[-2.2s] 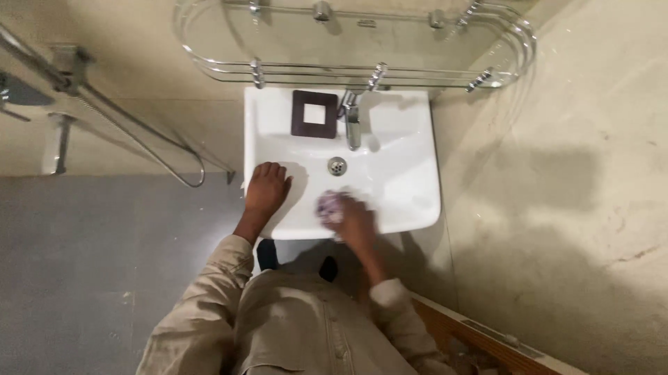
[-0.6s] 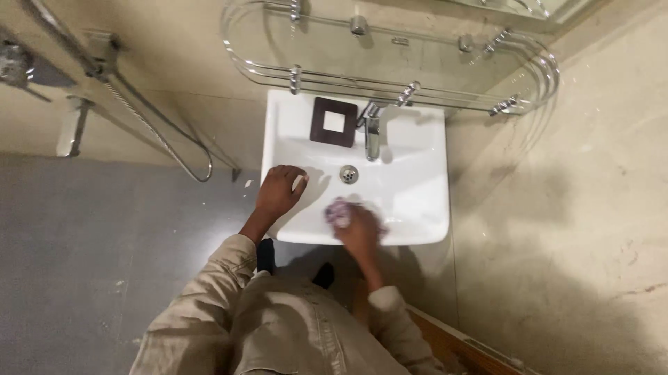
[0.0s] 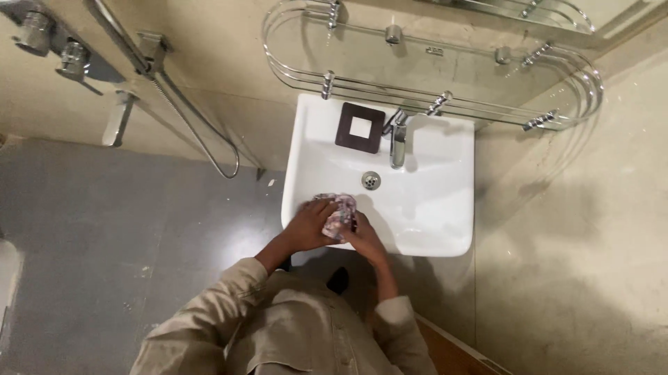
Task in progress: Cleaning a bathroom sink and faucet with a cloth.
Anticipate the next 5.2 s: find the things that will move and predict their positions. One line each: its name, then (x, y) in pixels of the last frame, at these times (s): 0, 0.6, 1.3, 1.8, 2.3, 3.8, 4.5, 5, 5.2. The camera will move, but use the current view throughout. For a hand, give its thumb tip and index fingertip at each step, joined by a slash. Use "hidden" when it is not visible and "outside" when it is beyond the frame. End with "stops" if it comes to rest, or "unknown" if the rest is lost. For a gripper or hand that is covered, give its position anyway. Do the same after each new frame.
purple and white checked cloth: (338, 215) (326, 202) (329, 128) (358, 224) (321, 216) (452, 125) (460, 182) (316, 216) (322, 224)
left hand: (343, 243)/(340, 204) (322, 208)/(336, 198) (319, 146)/(323, 112) (357, 242)/(357, 221) (327, 237)/(317, 191) (336, 203)/(331, 198) (336, 201)/(330, 196) (323, 188)/(325, 184) (336, 216)/(335, 189)
right hand: (342, 228)/(347, 211) (414, 229)/(418, 232) (413, 230)/(415, 232) (367, 211)/(362, 206) (306, 212)/(321, 200) (457, 124)/(473, 120) (450, 182)/(466, 172) (319, 200)/(326, 196) (320, 209)/(321, 205)

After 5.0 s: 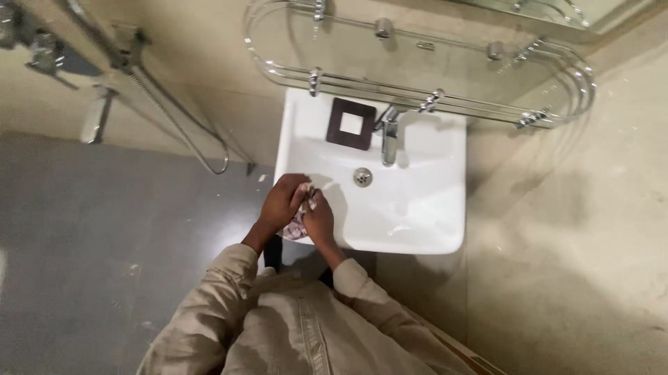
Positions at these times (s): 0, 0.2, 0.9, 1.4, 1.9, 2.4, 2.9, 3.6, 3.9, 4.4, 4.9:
purple and white checked cloth: (301, 214) (308, 222) (309, 214) (300, 119) (313, 171) (369, 236) (295, 175) (319, 206) (302, 206) (342, 227) (331, 218)
left hand: (305, 186)/(308, 181) (320, 213)/(318, 186) (317, 230)/(321, 217) (306, 123)/(303, 108) (319, 179)/(321, 168) (375, 224)/(368, 215) (305, 169)/(303, 154) (322, 202)/(318, 195) (296, 195)/(297, 185) (304, 202)/(303, 195) (323, 202)/(320, 196)
right hand: (303, 197)/(311, 193) (305, 206)/(307, 201) (382, 219)/(387, 218) (384, 216)/(388, 217) (386, 214)/(389, 216) (394, 215)/(390, 215) (382, 214)/(386, 217) (369, 208)/(376, 205) (295, 217)/(309, 189) (349, 218)/(342, 219) (334, 234)/(343, 207)

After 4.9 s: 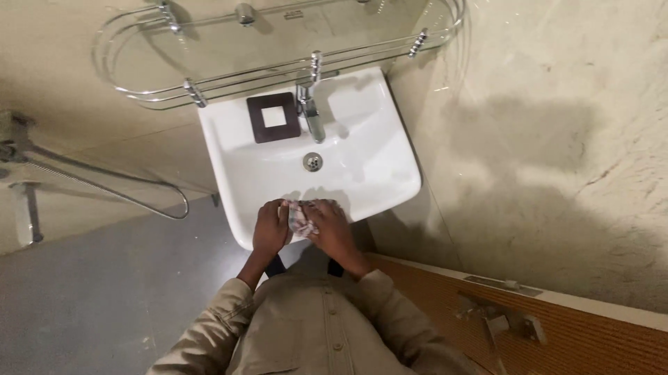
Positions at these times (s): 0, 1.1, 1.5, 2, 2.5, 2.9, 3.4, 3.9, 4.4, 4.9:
purple and white checked cloth: (300, 219) (357, 100) (375, 180) (299, 221) (256, 222) (193, 160) (258, 232) (397, 155) (369, 81) (362, 162)
left hand: (286, 206)/(284, 201) (299, 213)/(290, 208) (299, 210)/(291, 208) (278, 209)/(281, 204) (229, 224)/(232, 212) (205, 219)/(204, 208) (190, 192)/(193, 185) (277, 198)/(276, 195) stops
right hand: (307, 232)/(304, 204) (352, 118)/(360, 90) (370, 193)/(383, 166) (303, 237)/(305, 205) (255, 247)/(250, 219) (207, 164)/(191, 146) (263, 242)/(258, 220) (397, 163)/(409, 150) (368, 77)/(384, 72) (361, 175)/(373, 152)

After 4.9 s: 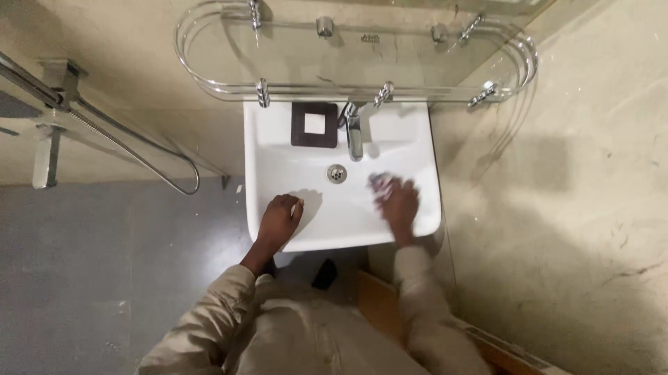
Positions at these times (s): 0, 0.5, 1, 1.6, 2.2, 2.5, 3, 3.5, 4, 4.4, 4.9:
purple and white checked cloth: (385, 187) (274, 230) (294, 195) (325, 242) (423, 197) (387, 190) (288, 202) (292, 183) (373, 163) (348, 215) (303, 227)
left hand: (302, 204)/(298, 205) (267, 207)/(269, 196) (272, 219)/(263, 196) (333, 237)/(331, 220) (439, 188)/(431, 179) (400, 185)/(394, 174) (298, 192)/(292, 181) (300, 209)/(305, 181) (379, 172)/(373, 158) (350, 218)/(348, 204) (299, 235)/(300, 212)
right hand: (381, 200)/(398, 181) (270, 243)/(276, 209) (283, 210)/(290, 192) (332, 255)/(351, 224) (398, 260)/(411, 243) (392, 255)/(397, 244) (397, 203)/(398, 202) (403, 202)/(405, 202) (402, 204)/(405, 202) (405, 201)/(409, 201) (403, 203)/(405, 204)

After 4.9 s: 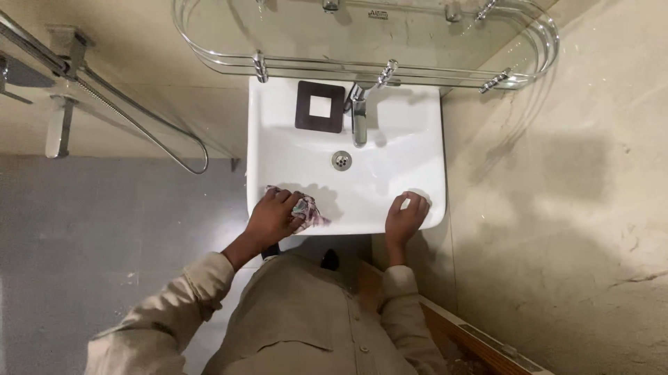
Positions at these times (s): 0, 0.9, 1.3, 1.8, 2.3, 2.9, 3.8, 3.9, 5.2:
purple and white checked cloth: (301, 210) (283, 130) (314, 208) (336, 208) (287, 213) (348, 203) (408, 103) (420, 108) (259, 104)
left hand: (297, 219)/(298, 196) (277, 134)/(271, 113) (309, 215)/(298, 193) (333, 208)/(329, 189) (272, 174)/(270, 167) (290, 182)/(281, 176) (285, 179)/(282, 177) (286, 178)/(282, 176) (254, 174)/(233, 153)
right hand: (405, 193)/(407, 194) (408, 194)/(410, 196) (404, 195)/(406, 196) (337, 201)/(338, 192) (286, 227)/(287, 203) (346, 222)/(359, 204) (402, 108)/(420, 95) (408, 120)/(424, 105) (259, 110)/(257, 90)

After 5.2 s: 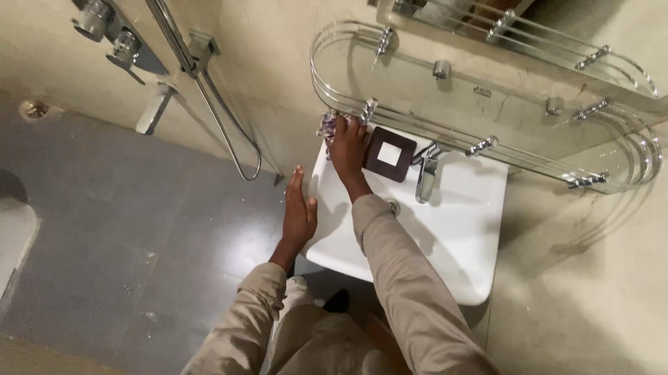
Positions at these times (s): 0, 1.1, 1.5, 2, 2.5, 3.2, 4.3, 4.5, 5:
purple and white checked cloth: (333, 132) (464, 264) (487, 183) (476, 219) (361, 238) (413, 269) (401, 258) (332, 240) (351, 134)
left hand: (314, 196)/(300, 171) (339, 212)/(333, 199) (340, 213)/(337, 189) (340, 212)/(337, 188) (355, 217)/(350, 203) (417, 273)/(422, 249) (412, 265)/(421, 247) (331, 242)/(346, 225) (357, 136)/(360, 119)
right hand: (331, 137)/(337, 119) (463, 265)/(486, 260) (491, 170)/(522, 180) (467, 226)/(488, 214) (357, 240)/(369, 224) (457, 253)/(460, 257) (455, 254)/(455, 257) stops

